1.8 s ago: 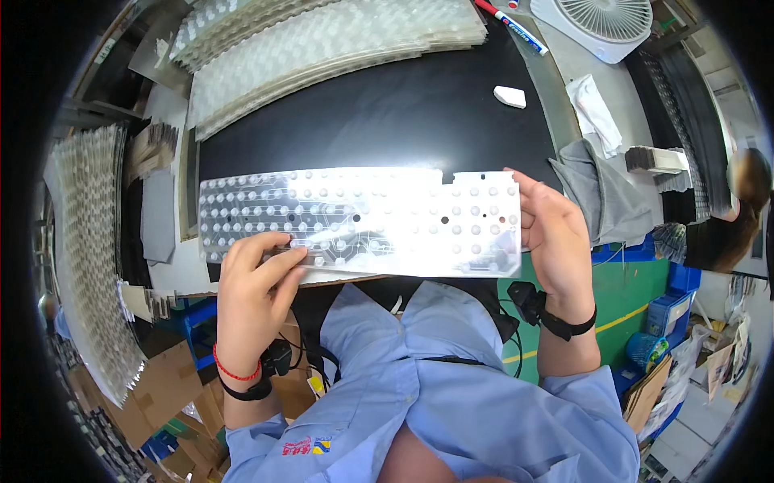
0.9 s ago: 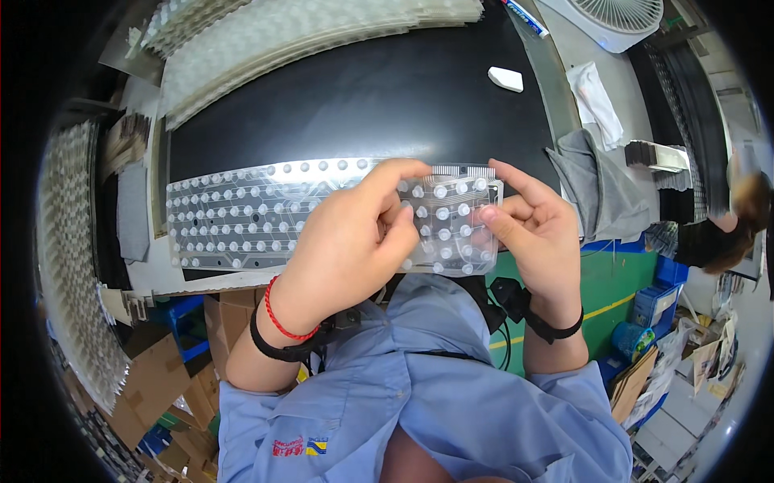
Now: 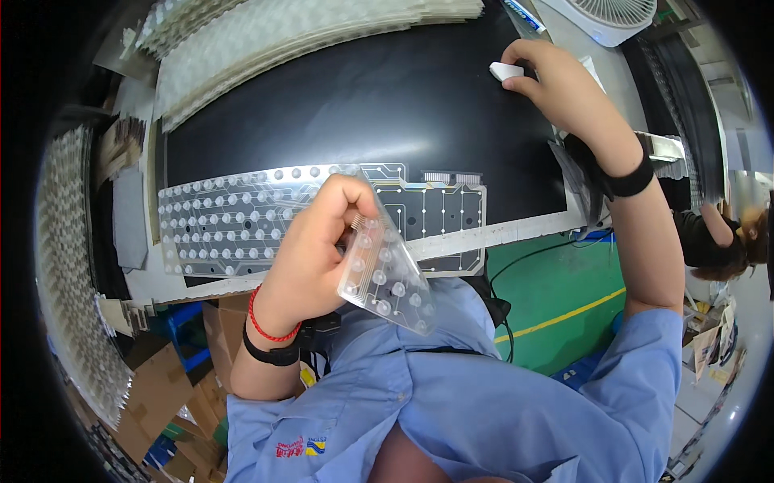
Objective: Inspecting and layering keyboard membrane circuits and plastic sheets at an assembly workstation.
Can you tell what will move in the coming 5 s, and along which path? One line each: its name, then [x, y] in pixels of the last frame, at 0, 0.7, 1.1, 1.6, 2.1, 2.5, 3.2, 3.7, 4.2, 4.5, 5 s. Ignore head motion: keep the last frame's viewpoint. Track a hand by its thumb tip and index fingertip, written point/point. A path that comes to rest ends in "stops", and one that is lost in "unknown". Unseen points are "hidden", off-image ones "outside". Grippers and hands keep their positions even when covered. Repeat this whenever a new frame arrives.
clear keyboard membrane with domes: [317, 220] [313, 219] [314, 228] [319, 228] [323, 234] [326, 233] [325, 236] [325, 234] [324, 237] [321, 234] [312, 235]
small white eraser: [507, 72] [461, 144] [451, 201] [418, 202] [474, 212] [512, 220] [471, 213] [449, 201] [473, 222] [535, 133] [498, 88]
white wiping cloth: [590, 72] [590, 72] [590, 72] [590, 72] [590, 72] [590, 72] [590, 72] [590, 72] [590, 72] [590, 72] [576, 82]
left hand: [379, 234]/[370, 216] [387, 242]/[378, 219] [378, 262]/[374, 238] [381, 256]/[373, 235] [373, 252]/[365, 236] [373, 258]/[361, 234] [372, 260]/[361, 238] [376, 255]/[365, 238] [370, 258]/[363, 240] [365, 252]/[364, 239] [372, 251]/[370, 240]
right hand: [506, 80]/[507, 60] [470, 165]/[456, 142] [462, 214]/[448, 193] [441, 220]/[420, 199] [490, 229]/[476, 207] [522, 238]/[511, 217] [490, 230]/[474, 211] [471, 221]/[454, 201] [487, 237]/[472, 218] [543, 134]/[537, 118] [574, 88]/[566, 68]

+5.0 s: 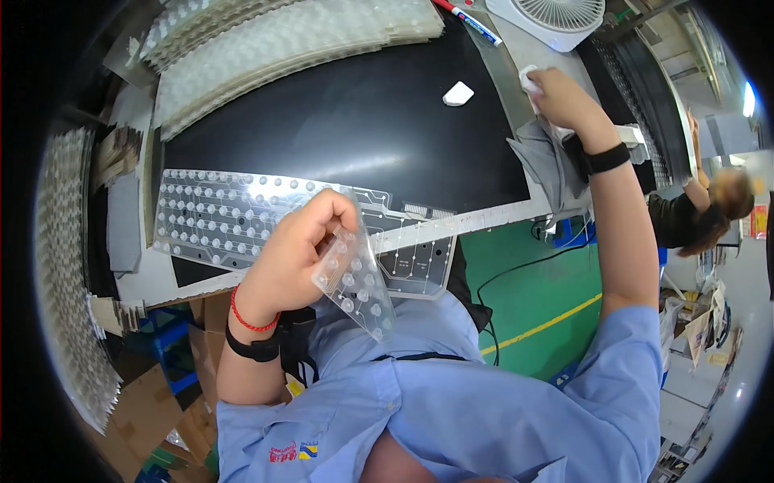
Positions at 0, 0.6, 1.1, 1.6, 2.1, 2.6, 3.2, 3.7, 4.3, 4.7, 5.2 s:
clear keyboard membrane with domes: [298, 229] [303, 229] [293, 231] [289, 225] [291, 222] [292, 230] [296, 232] [320, 178] [331, 201] [339, 179] outside
white wiping cloth: [535, 87] [544, 241] [481, 250] [447, 200] [367, 162] [496, 131] [477, 140] stops
left hand: [352, 243]/[350, 232] [356, 248]/[350, 235] [346, 244]/[337, 229] [341, 239]/[334, 218] [341, 233]/[331, 215] [338, 239]/[327, 217] [340, 253]/[352, 212] [280, 280]/[289, 274] [246, 232]/[255, 212] [240, 267]/[245, 261] [251, 267]/[248, 264]
right hand: [532, 92]/[525, 75] [561, 258]/[543, 248] [513, 250]/[501, 248] [471, 240]/[451, 236] [398, 222]/[365, 207] [523, 150]/[521, 147] [448, 271]/[437, 233] [497, 201]/[486, 190] [491, 199]/[482, 167] [538, 140]/[529, 122] outside

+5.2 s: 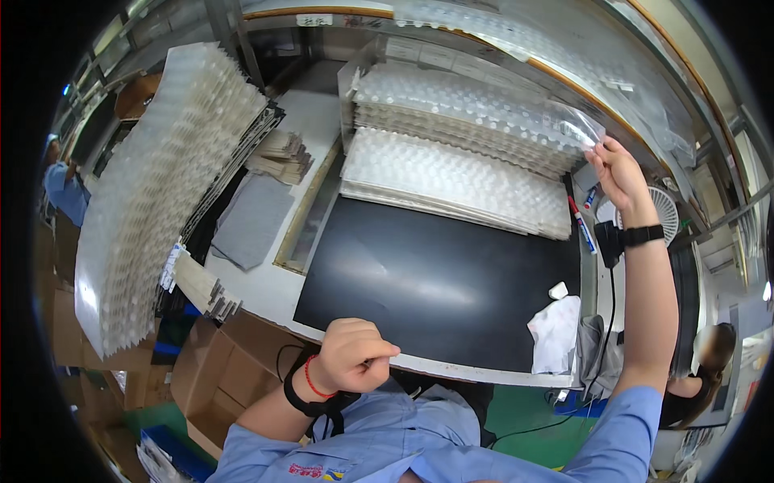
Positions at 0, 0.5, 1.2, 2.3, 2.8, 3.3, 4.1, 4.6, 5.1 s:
clear keyboard membrane with domes: [455, 179] [455, 179] [455, 179] [455, 179] [459, 180] [469, 182] [408, 306] [405, 313] [408, 316]
left hand: [382, 347]/[393, 348] [385, 349]/[394, 348] [386, 348]/[394, 346] [382, 348]/[393, 347] [377, 342]/[386, 340] [376, 338]/[384, 336] [386, 346]/[403, 339] [427, 349]/[437, 337] [462, 331]/[485, 313]
right hand: [597, 145]/[590, 132] [591, 137]/[589, 123] [504, 132]/[516, 99] [552, 201]/[560, 207] [555, 197]/[558, 200] [563, 203]/[558, 204] [511, 375]/[511, 367] [513, 365]/[537, 332] [504, 367]/[523, 334]

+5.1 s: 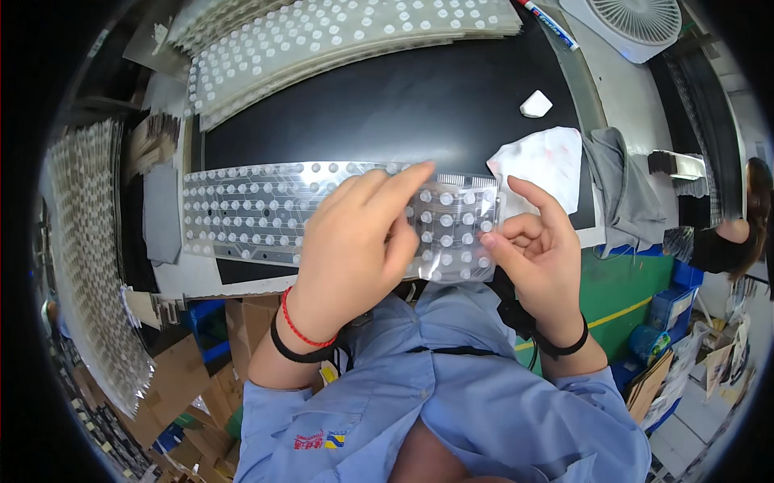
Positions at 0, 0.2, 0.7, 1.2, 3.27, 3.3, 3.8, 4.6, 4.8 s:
small white eraser: [536, 104] [536, 104] [536, 104] [535, 106] [500, 207] [479, 208] [484, 217] [541, 225] [480, 225]
white wiping cloth: [539, 167] [539, 167] [596, 134] [582, 143] stops
left hand: [397, 212]/[417, 174] [404, 220]/[421, 191] [394, 236]/[394, 214] [388, 239]/[387, 220] [399, 255]/[397, 240] [399, 255]/[398, 239] [396, 258]/[394, 239] [389, 251]/[389, 232] [386, 249]/[385, 230]
right hand: [488, 241]/[504, 183] [485, 245]/[504, 182] [589, 173]/[606, 154] [538, 121]/[533, 97] [489, 219]/[487, 204] [483, 218]/[480, 203] [484, 221]/[480, 209] [538, 235]/[537, 222] [487, 237]/[483, 220]

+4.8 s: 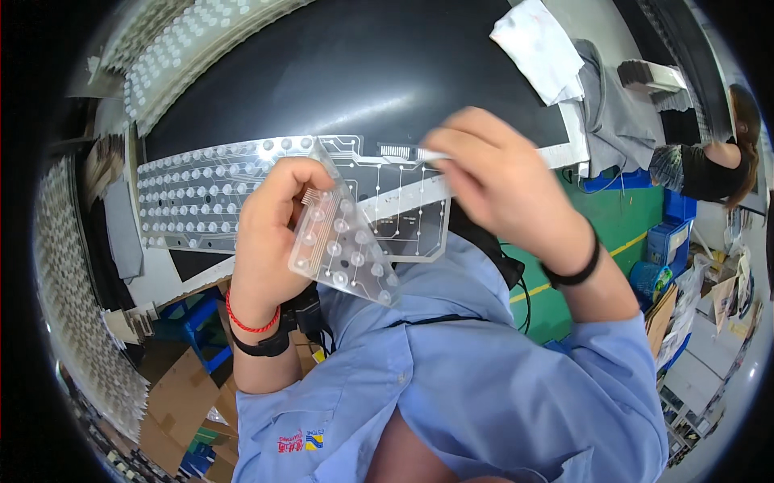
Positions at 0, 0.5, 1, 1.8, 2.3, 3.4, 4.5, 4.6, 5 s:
clear keyboard membrane with domes: [288, 197] [291, 194] [292, 191] [286, 191] [286, 192] [282, 187] outside outside outside
small white eraser: [433, 156] [494, 151] [488, 66] [460, 39] stops
white wiping cloth: [539, 51] [539, 51] [539, 51] [466, 162] [484, 195] [562, 84] outside stops
left hand: [332, 202]/[326, 180] [336, 203]/[333, 186] [337, 201]/[334, 186] [330, 200]/[328, 190] [331, 200]/[328, 185] [334, 207]/[336, 148] [283, 244]/[258, 252] stops
right hand: [444, 168]/[435, 148] [497, 161]/[487, 143] [495, 69]/[496, 53] [516, 168]/[475, 161] [525, 205]/[498, 192] [601, 109]/[588, 75] unknown

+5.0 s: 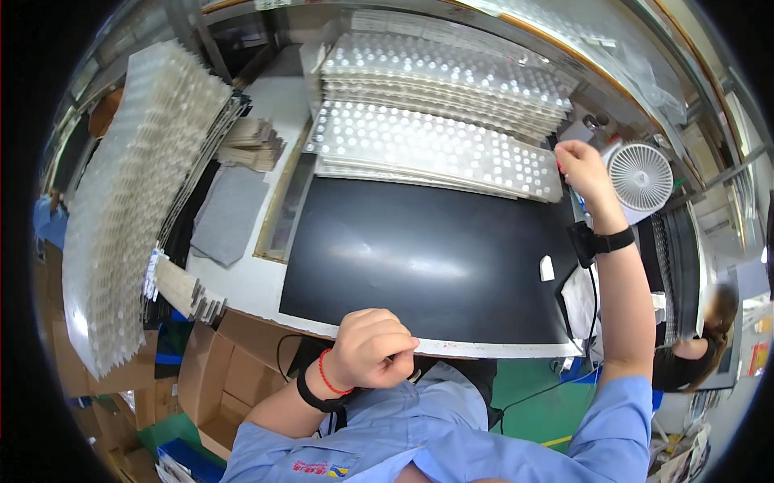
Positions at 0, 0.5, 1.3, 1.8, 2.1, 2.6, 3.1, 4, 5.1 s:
clear keyboard membrane with domes: [435, 145] [435, 145] [435, 145] [436, 147] [434, 146] [449, 171] [394, 293] [394, 301] [390, 300]
left hand: [407, 339]/[412, 338] [406, 339]/[413, 336] [403, 338]/[411, 337] [401, 338]/[409, 336] [402, 337]/[408, 335] [403, 338]/[410, 336] [419, 332]/[433, 316] [462, 309]/[477, 289] [456, 311]/[478, 294]
right hand: [556, 149]/[554, 152] [566, 158]/[575, 156] [552, 174]/[556, 169] [556, 171]/[557, 168] [550, 172]/[554, 165] [570, 211]/[562, 202] [512, 335]/[508, 313] [513, 326]/[524, 293] [504, 328]/[521, 291]

